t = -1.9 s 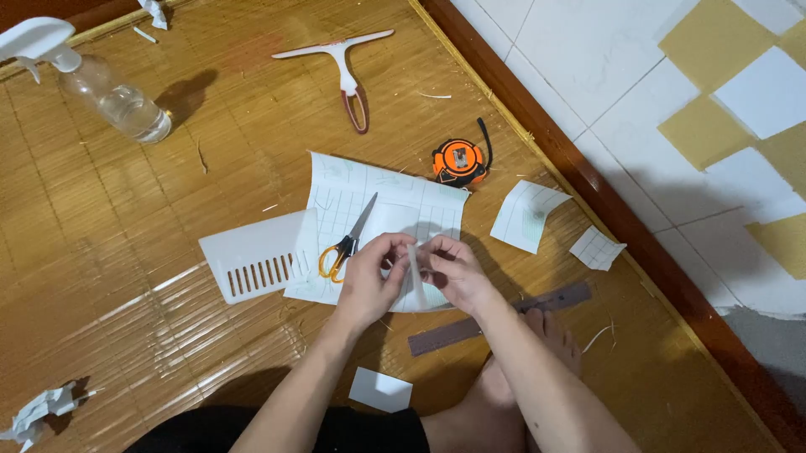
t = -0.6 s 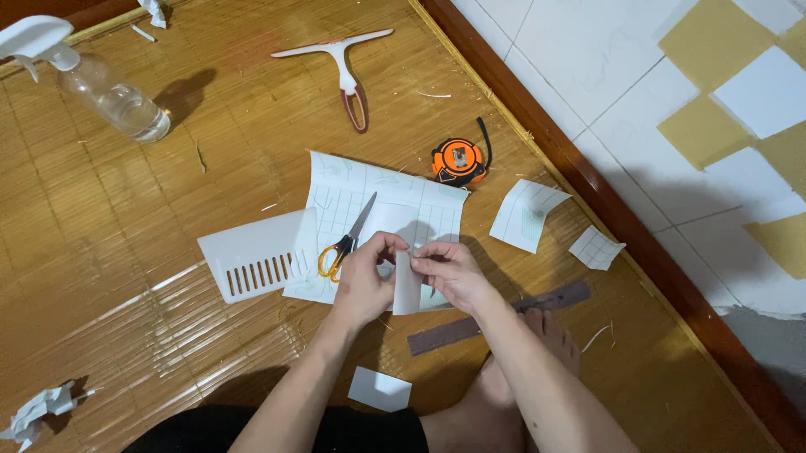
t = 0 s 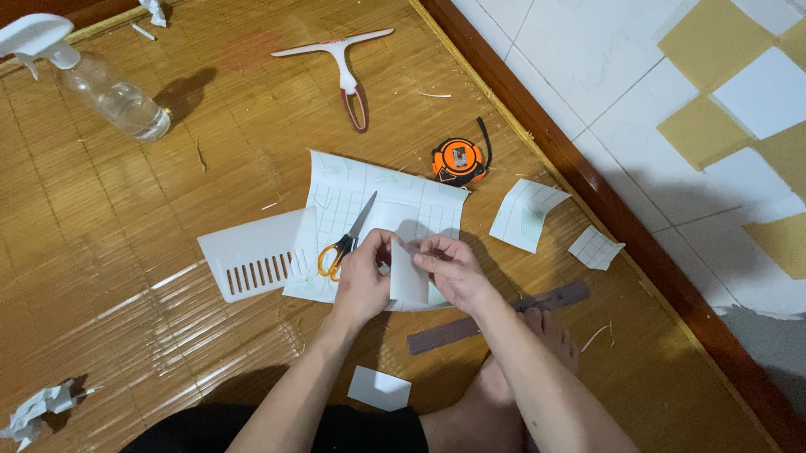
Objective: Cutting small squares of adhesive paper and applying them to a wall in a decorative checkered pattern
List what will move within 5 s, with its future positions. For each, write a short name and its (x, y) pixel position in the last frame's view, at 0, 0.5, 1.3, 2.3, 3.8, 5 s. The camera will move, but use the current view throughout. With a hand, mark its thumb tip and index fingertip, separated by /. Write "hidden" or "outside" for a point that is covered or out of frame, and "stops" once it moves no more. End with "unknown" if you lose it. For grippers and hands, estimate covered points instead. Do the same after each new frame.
small white adhesive paper square: (407, 273) (411, 273) (408, 267) (398, 233) outside (802, 91)
left hand: (406, 263)/(400, 252) (405, 271)/(400, 251) (403, 267)/(395, 239) (369, 212)/(367, 226) outside (783, 32)/(779, 50)
right hand: (409, 257)/(420, 253) (409, 256)/(427, 255) (407, 266)/(425, 245) (397, 213)/(398, 213) outside outside

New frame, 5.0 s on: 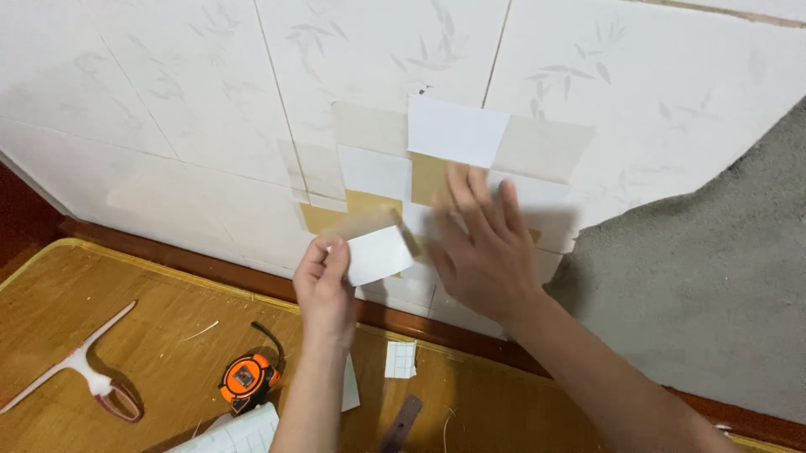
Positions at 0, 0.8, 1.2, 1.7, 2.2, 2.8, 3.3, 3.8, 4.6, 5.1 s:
small white adhesive paper square: (375, 255) (301, 288) (331, 290) (322, 286) (311, 251) (319, 245) (313, 242) (308, 243) (308, 245) (307, 250)
left hand: (336, 239)/(345, 244) (268, 277)/(277, 284) (296, 273)/(304, 276) (288, 268)/(294, 269) (303, 223)/(306, 228) (309, 215)/(313, 223) (297, 238)/(307, 228) (322, 239)/(324, 234) (313, 278)/(322, 278) outside
right hand: (427, 229)/(433, 195) (435, 281)/(416, 243) (429, 295)/(405, 267) (412, 270)/(390, 253) (348, 239)/(339, 229) (353, 246)/(332, 228) (350, 251)/(321, 228) (347, 257)/(319, 231) (347, 264)/(319, 237) (355, 260)/(314, 233)

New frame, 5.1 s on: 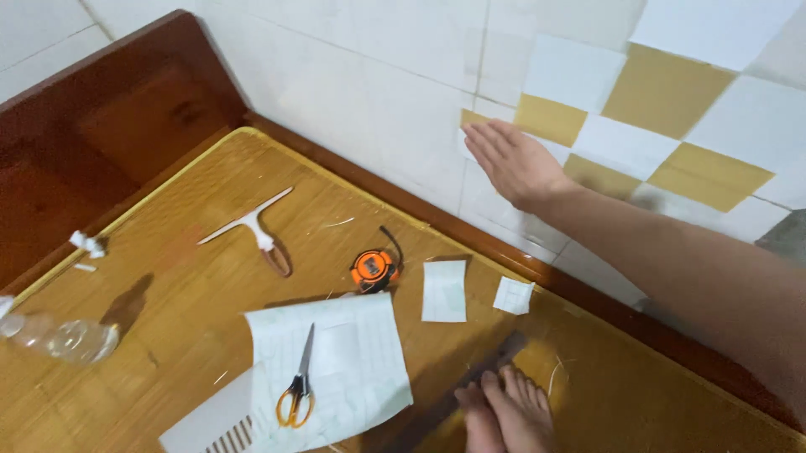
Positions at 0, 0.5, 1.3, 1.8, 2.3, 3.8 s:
small white adhesive paper square: (467, 146) (486, 151) (469, 145) (474, 139) (480, 142) (491, 141)
white slotted plastic scraper: (217, 422) (217, 422) (217, 422) (217, 422) (229, 403) (288, 249)
left hand: (507, 425)/(518, 431) (467, 381)/(484, 362) (470, 385)/(502, 359) unknown
right hand: (501, 174)/(469, 138) (529, 169)/(496, 133) (500, 168)/(480, 131) (502, 168)/(483, 141) (545, 165)/(498, 138) (565, 192)/(544, 158)

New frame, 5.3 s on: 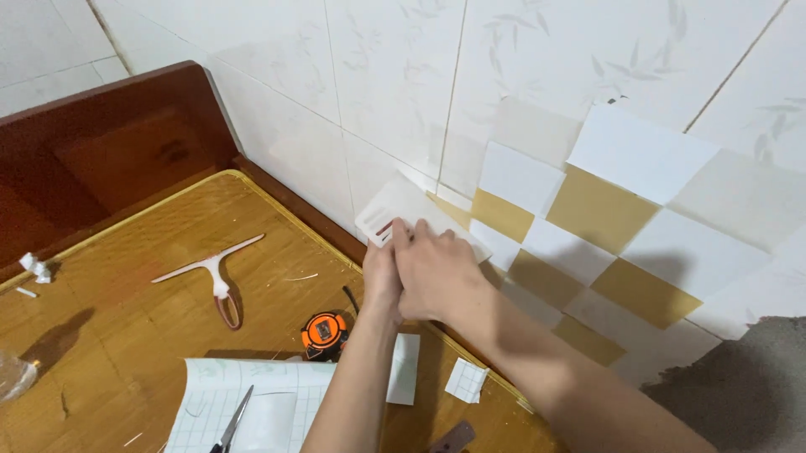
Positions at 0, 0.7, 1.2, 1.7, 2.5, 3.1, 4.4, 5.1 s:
white slotted plastic scraper: (409, 220) (444, 169) (435, 164) (422, 174) (419, 172) (421, 161) (428, 177) (432, 186)
left hand: (402, 245)/(389, 224) (399, 218)/(426, 217) (431, 246)/(432, 233) (446, 247)/(450, 246) (448, 245)/(453, 251) (449, 243)/(446, 252) (440, 248)/(444, 257) (436, 252)/(445, 257)
right hand: (418, 287)/(413, 243) (467, 162)/(461, 147) (467, 158)/(457, 141) (449, 168)/(444, 163) (447, 168)/(440, 165) (445, 161)/(441, 158) (453, 175)/(451, 171) (458, 192)/(454, 184)

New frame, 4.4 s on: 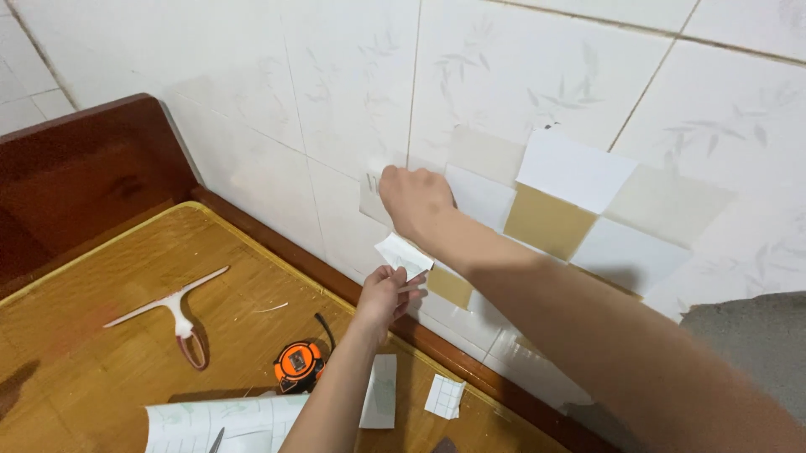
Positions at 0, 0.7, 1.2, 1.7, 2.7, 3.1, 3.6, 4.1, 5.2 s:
white slotted plastic scraper: (383, 199) (387, 207) (387, 203) (387, 208) (403, 210) (393, 217) (395, 209) stops
left hand: (402, 266)/(407, 274) (398, 270)/(407, 274) (395, 270)/(403, 276) (398, 266)/(401, 272) (393, 271)/(396, 279) (396, 272)/(400, 285) (388, 275)/(393, 289) (382, 278)/(387, 288) (382, 276)/(382, 287)
right hand: (408, 195)/(406, 192) (415, 210)/(410, 203) (417, 213)/(412, 205) (417, 213)/(413, 206) (431, 197)/(430, 197) (419, 203)/(419, 206) (419, 197)/(420, 200) (419, 198)/(420, 200) (412, 202)/(414, 206)

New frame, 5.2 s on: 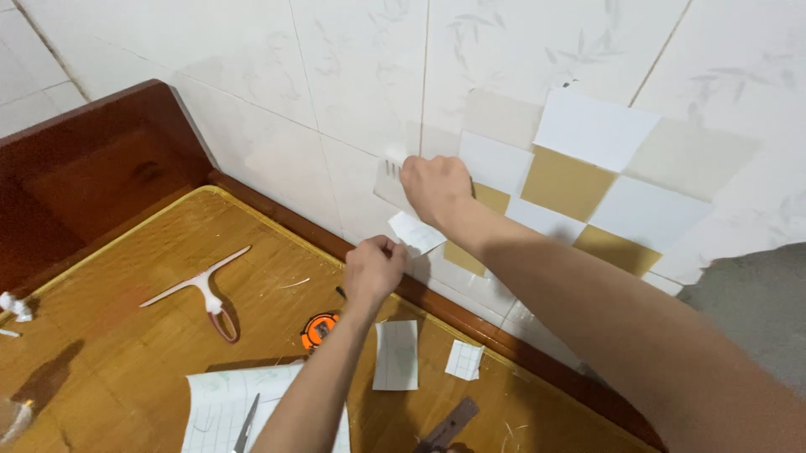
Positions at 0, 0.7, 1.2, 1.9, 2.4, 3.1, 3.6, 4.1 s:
small white adhesive paper square: (417, 233) (416, 235) (411, 230) (410, 300) (415, 382) stops
white slotted plastic scraper: (402, 184) (399, 183) (396, 175) (406, 186) (394, 259) (413, 209) (418, 191) (432, 179)
left hand: (397, 252)/(397, 263) (415, 256)/(415, 269) (415, 248)/(410, 265) (403, 319)/(393, 323) (390, 246)/(409, 256) (436, 240)/(407, 201) (448, 231)/(429, 217) (452, 212)/(419, 181)
right hand: (423, 179)/(425, 182) (421, 177)/(424, 182) (420, 168)/(425, 172) (429, 173)/(430, 178) (429, 282)/(421, 268) outside (531, 300)/(539, 303) (515, 256)/(492, 237)

